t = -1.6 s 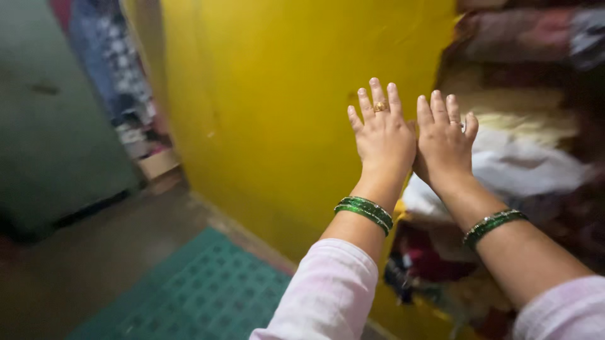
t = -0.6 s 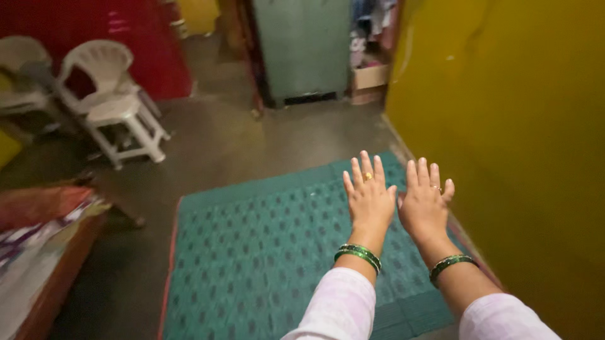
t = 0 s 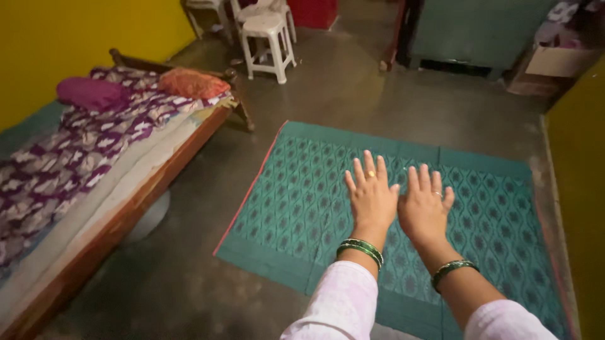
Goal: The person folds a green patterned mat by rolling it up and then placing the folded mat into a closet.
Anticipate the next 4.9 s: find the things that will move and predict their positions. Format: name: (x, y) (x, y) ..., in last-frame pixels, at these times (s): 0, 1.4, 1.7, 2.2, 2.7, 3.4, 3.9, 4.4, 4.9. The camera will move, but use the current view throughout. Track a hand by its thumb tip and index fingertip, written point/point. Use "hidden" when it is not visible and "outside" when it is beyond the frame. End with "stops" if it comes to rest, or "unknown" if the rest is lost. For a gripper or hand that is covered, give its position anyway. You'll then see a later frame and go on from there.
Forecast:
left hand: (397, 186)/(378, 156) (539, 185)/(521, 153) (544, 187)/(522, 159) (548, 245)/(525, 213) (544, 248)/(522, 216) (522, 226)/(504, 198) (492, 233)/(479, 208) (454, 225)/(445, 206) (437, 208)/(430, 193)
right hand: (401, 191)/(414, 168) (537, 189)/(566, 166) (543, 191)/(564, 167) (546, 249)/(566, 224) (542, 251)/(560, 226) (519, 230)/(537, 209) (492, 235)/(505, 216) (455, 228)/(465, 212) (437, 210)/(449, 199)

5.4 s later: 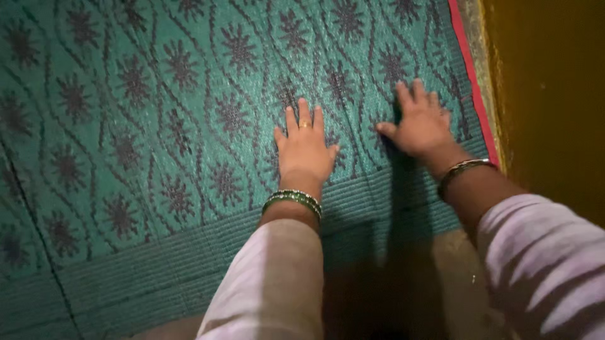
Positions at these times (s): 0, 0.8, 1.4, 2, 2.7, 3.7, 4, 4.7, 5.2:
green patterned mat with red trim: (208, 132) (213, 125) (179, 136) (178, 230) hidden hidden hidden hidden hidden
left hand: (336, 149)/(315, 106) (359, 139)/(324, 117) (440, 154)/(420, 115) outside unknown
right hand: (379, 128)/(403, 82) (448, 97)/(457, 89) (437, 108)/(417, 121) (483, 78)/(463, 90) unknown

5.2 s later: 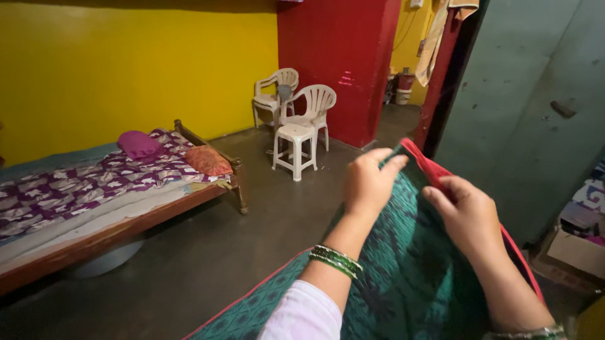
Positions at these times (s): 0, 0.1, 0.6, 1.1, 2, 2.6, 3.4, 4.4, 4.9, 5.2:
green patterned mat with red trim: (397, 269) (394, 266) (414, 236) (432, 229) (400, 271) (412, 240) (386, 263) (422, 265) (400, 275) (395, 266)
left hand: (404, 156)/(393, 152) (390, 145)/(379, 142) (385, 123)/(369, 122) (406, 89)/(392, 86) (407, 175)/(403, 174) (390, 189)/(391, 190) (397, 191)/(394, 188) (401, 205)/(402, 216) (430, 173)/(415, 182) (418, 176)/(412, 188)
right hand: (429, 193)/(435, 188) (429, 208)/(437, 202) (473, 163)/(487, 165) (504, 136)/(530, 121) (432, 170)/(432, 161) (468, 130)/(471, 122) (390, 191)/(369, 174) (455, 143)/(480, 160) (420, 161)/(421, 163) (403, 171)/(405, 172)

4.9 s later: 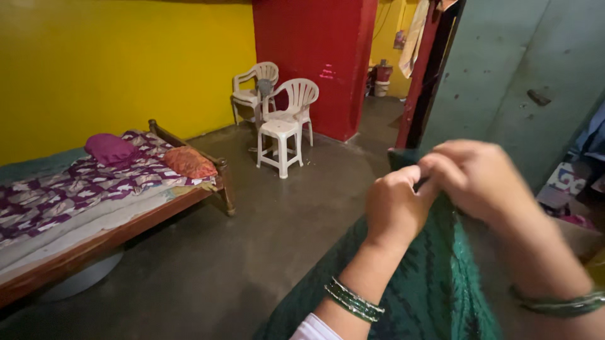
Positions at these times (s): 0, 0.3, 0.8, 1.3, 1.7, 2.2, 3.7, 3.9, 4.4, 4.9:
green patterned mat with red trim: (416, 283) (409, 273) (411, 267) (424, 261) (413, 282) (411, 273) (419, 276) (424, 276) (429, 278) (416, 275)
left hand: (444, 171)/(425, 180) (429, 175)/(420, 186) (397, 212)/(404, 225) (421, 194)/(406, 198) (426, 196)/(423, 198) (407, 190)/(408, 202) (412, 207)/(416, 219) (416, 210)/(411, 226) (484, 136)/(463, 156) (410, 179)/(411, 204)
right hand: (433, 159)/(430, 160) (415, 170)/(413, 170) (419, 171)/(451, 199) (457, 151)/(478, 175) (423, 173)/(401, 186) (432, 153)/(448, 171) (471, 158)/(473, 189) (489, 151)/(490, 183) (484, 136)/(457, 149) (434, 164)/(458, 186)

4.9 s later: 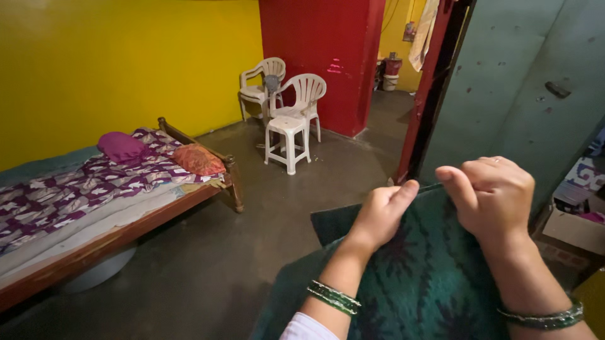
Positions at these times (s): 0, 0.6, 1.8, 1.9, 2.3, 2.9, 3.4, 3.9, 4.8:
green patterned mat with red trim: (421, 279) (440, 263) (407, 274) (413, 270) (430, 262) (400, 281) (404, 269) (409, 271) (411, 267)
left hand: (414, 181)/(415, 205) (440, 179)/(416, 193) (426, 173)/(423, 191) (413, 184)/(417, 203) (457, 156)/(419, 179) (417, 156)/(413, 184) (408, 196)/(392, 217) (458, 155)/(433, 180) (394, 181)/(370, 200)
right hand: (439, 166)/(463, 188) (538, 130)/(541, 162) (453, 144)/(458, 174) (476, 139)/(479, 172) (517, 121)/(512, 153) (432, 168)/(425, 192) (480, 143)/(482, 176) (476, 162)/(446, 189) (478, 166)/(490, 199)

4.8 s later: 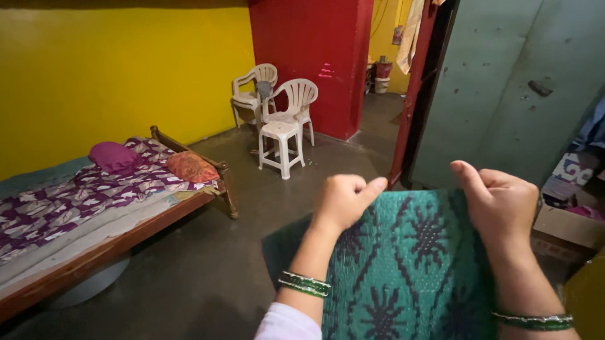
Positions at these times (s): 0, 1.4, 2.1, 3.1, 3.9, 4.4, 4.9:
green patterned mat with red trim: (402, 264) (417, 261) (378, 262) (408, 265) (393, 263) (388, 257) (384, 247)
left hand: (381, 181)/(360, 200) (380, 191)/(370, 211) (389, 185)/(377, 180) (412, 209)/(405, 192) (399, 209)/(394, 191) (386, 196)/(376, 191) (389, 178)/(378, 176)
right hand: (461, 163)/(475, 194) (535, 155)/(514, 181) (456, 168)/(453, 192) (561, 116)/(546, 164) (425, 164)/(440, 193) (425, 160)/(439, 176) (428, 195)/(448, 146)

